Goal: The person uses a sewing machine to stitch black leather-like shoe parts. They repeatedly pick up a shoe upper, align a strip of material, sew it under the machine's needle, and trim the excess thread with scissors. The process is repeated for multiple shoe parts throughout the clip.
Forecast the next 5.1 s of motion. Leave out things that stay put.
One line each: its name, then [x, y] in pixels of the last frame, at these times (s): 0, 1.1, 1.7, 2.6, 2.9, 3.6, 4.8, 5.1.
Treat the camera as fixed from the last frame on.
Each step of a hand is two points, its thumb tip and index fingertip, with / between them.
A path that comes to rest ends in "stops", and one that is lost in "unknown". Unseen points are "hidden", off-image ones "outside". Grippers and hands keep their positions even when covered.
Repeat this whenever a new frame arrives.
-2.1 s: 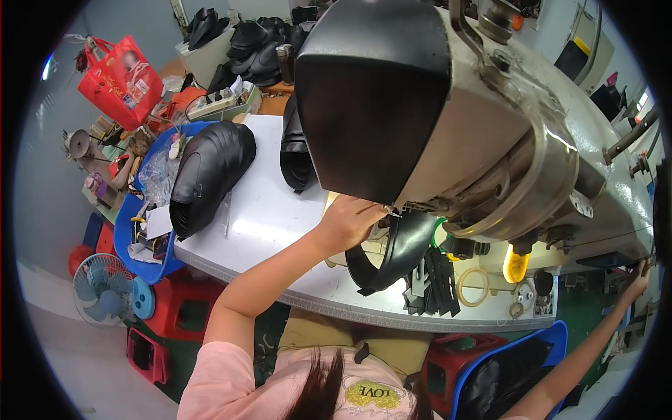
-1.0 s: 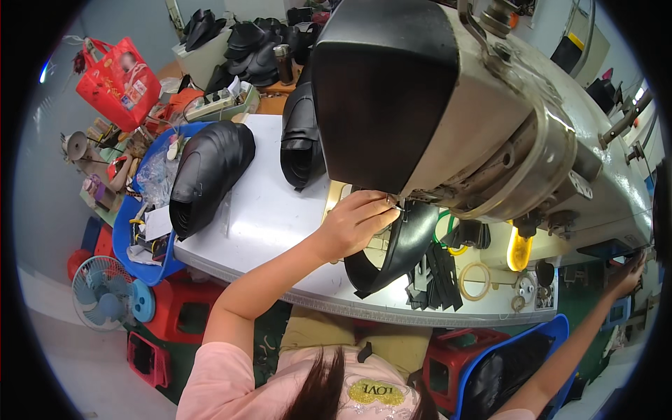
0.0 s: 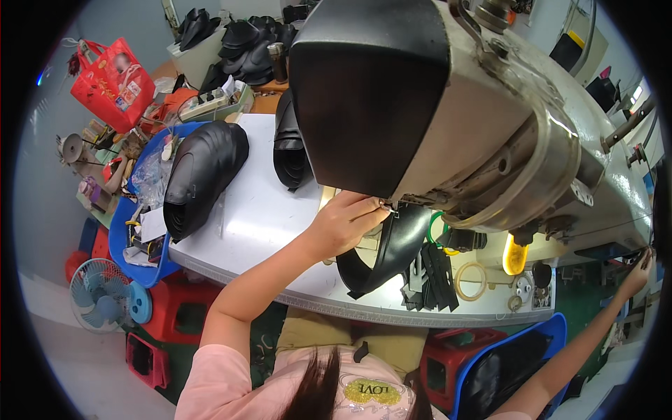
black leather shoe upper: [393, 248] [317, 276] [293, 160] hidden hidden [286, 132] stops
black leather shoe upper: [202, 178] [202, 178] [202, 178] [202, 178] [202, 178] [187, 188] [338, 261] [332, 257]
black slotted leather strap: hidden hidden hidden hidden hidden [442, 266] [349, 310] [342, 304]
small thread snips: hidden [356, 261] [389, 268] [439, 281] [416, 287] hidden [387, 281] [398, 285]
left hand: [377, 218]/[383, 212] [320, 254]/[321, 250] [273, 173]/[285, 152] [305, 169]/[303, 145] [200, 182]/[179, 169] [162, 208]/[169, 201] [358, 287]/[357, 282] [356, 283]/[354, 278]
right hand: [645, 251]/[648, 253] [355, 269]/[369, 258] [376, 267]/[389, 264] [431, 277]/[439, 274] [410, 288]/[424, 287] [457, 272]/[456, 274] [369, 278]/[374, 278] [375, 280]/[390, 269]

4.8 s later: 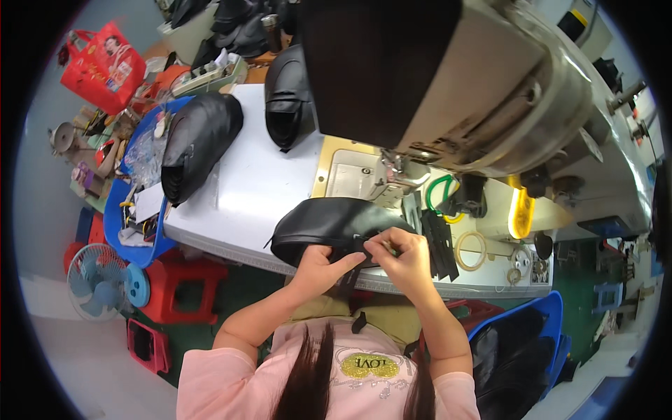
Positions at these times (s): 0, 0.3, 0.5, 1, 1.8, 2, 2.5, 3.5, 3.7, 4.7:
black leather shoe upper: [338, 229] [331, 224] [355, 232] [359, 218] [380, 232] [370, 223] [374, 220] [374, 210] [375, 210] [375, 220]
black slotted leather strap: [350, 279] [343, 272] [334, 277] [341, 248] [353, 200] [353, 182] [353, 180] [349, 168] [349, 169] [350, 181]
small thread snips: [388, 248] [400, 252] [416, 235] [408, 218] [437, 211] [433, 214] [434, 215] hidden hidden hidden
left hand: [359, 255]/[357, 250] [357, 250]/[355, 246] [361, 251]/[362, 242] [355, 232]/[350, 220] [388, 185]/[388, 174] [388, 167]/[395, 144] [387, 160]/[395, 137] [388, 162]/[399, 139] [387, 163]/[398, 141] [386, 177]/[398, 153]
right hand: [370, 245]/[375, 245] [377, 247]/[392, 236] [391, 249]/[393, 227] [369, 232]/[372, 214] [413, 201]/[410, 196] [413, 199]/[411, 196] [410, 201]/[414, 191] [608, 239]/[612, 234] [623, 242]/[626, 240] [615, 247]/[619, 241]

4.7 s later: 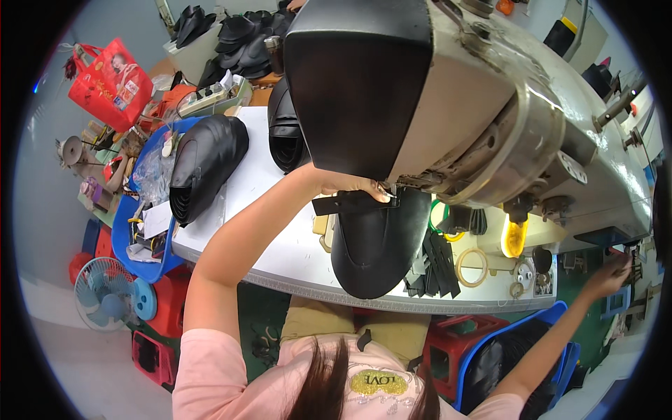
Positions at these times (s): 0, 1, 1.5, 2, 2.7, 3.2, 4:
black leather shoe upper: [376, 239] [391, 235] [343, 266] [337, 247] [332, 240] [339, 243] [359, 251]
black slotted leather strap: [351, 203] [354, 202] [343, 238] [331, 279] [333, 280] [334, 281] [344, 277]
small thread snips: hidden hidden [374, 298] [433, 283] [386, 292] [387, 289] [406, 268]
left hand: [385, 198]/[397, 175] [385, 184]/[392, 165] [336, 284]/[344, 271] [309, 257]/[321, 236] [317, 266]/[336, 259] [348, 282]/[349, 266] [356, 306]/[362, 294]
right hand: [617, 254]/[621, 248] [541, 272]/[534, 270] [371, 304]/[374, 295] [415, 288]/[420, 270] [373, 283]/[376, 287] [367, 278]/[375, 288] [371, 278]/[375, 252]

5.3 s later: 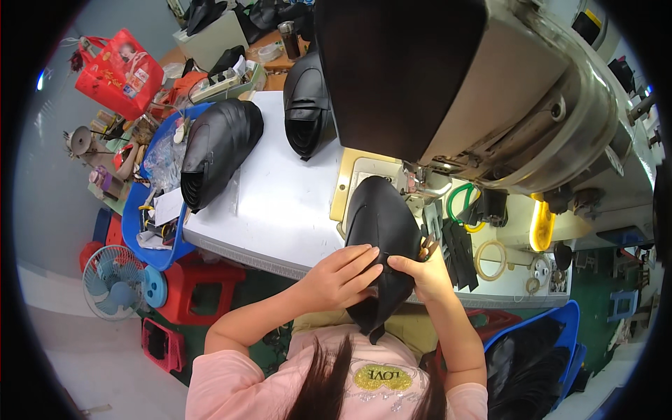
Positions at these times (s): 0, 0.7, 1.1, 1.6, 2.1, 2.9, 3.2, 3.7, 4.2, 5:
black leather shoe upper: [382, 244] [411, 228] [409, 227] [412, 219] [413, 217] [416, 217] [417, 223] [415, 225] [417, 219] [342, 250]
small thread snips: [426, 248] [459, 220] [460, 220] hidden hidden hidden hidden hidden hidden [386, 233]
left hand: [363, 280]/[378, 267] [392, 199]/[410, 190] [395, 193]/[409, 186] [398, 178]/[402, 177] [396, 173]/[401, 174] [394, 176]/[400, 174] [396, 186]/[405, 182] [400, 192]/[410, 184] [392, 184]/[405, 181] [341, 223]/[343, 216]
right hand: [391, 260]/[392, 238] [433, 214]/[435, 214] [435, 213]/[433, 204] [441, 214]/[445, 209] [657, 238]/[656, 236] [580, 271]/[581, 261] [564, 270]/[565, 257] [657, 240]/[656, 239] unknown

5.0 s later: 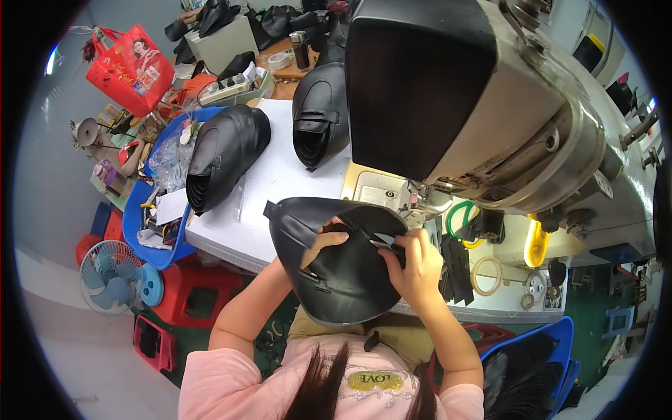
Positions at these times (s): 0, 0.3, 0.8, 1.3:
black leather shoe upper: [341, 260] [329, 255] [306, 118] [316, 119]
small thread snips: [386, 246] [400, 243] [452, 251] [438, 273]
left hand: [343, 234]/[346, 227] [330, 224]/[336, 217] [316, 129]/[322, 120] [186, 180]/[185, 176]
right hand: [382, 251]/[398, 241] [391, 244]/[406, 241] [441, 254]/[453, 249] [433, 273]/[446, 270]

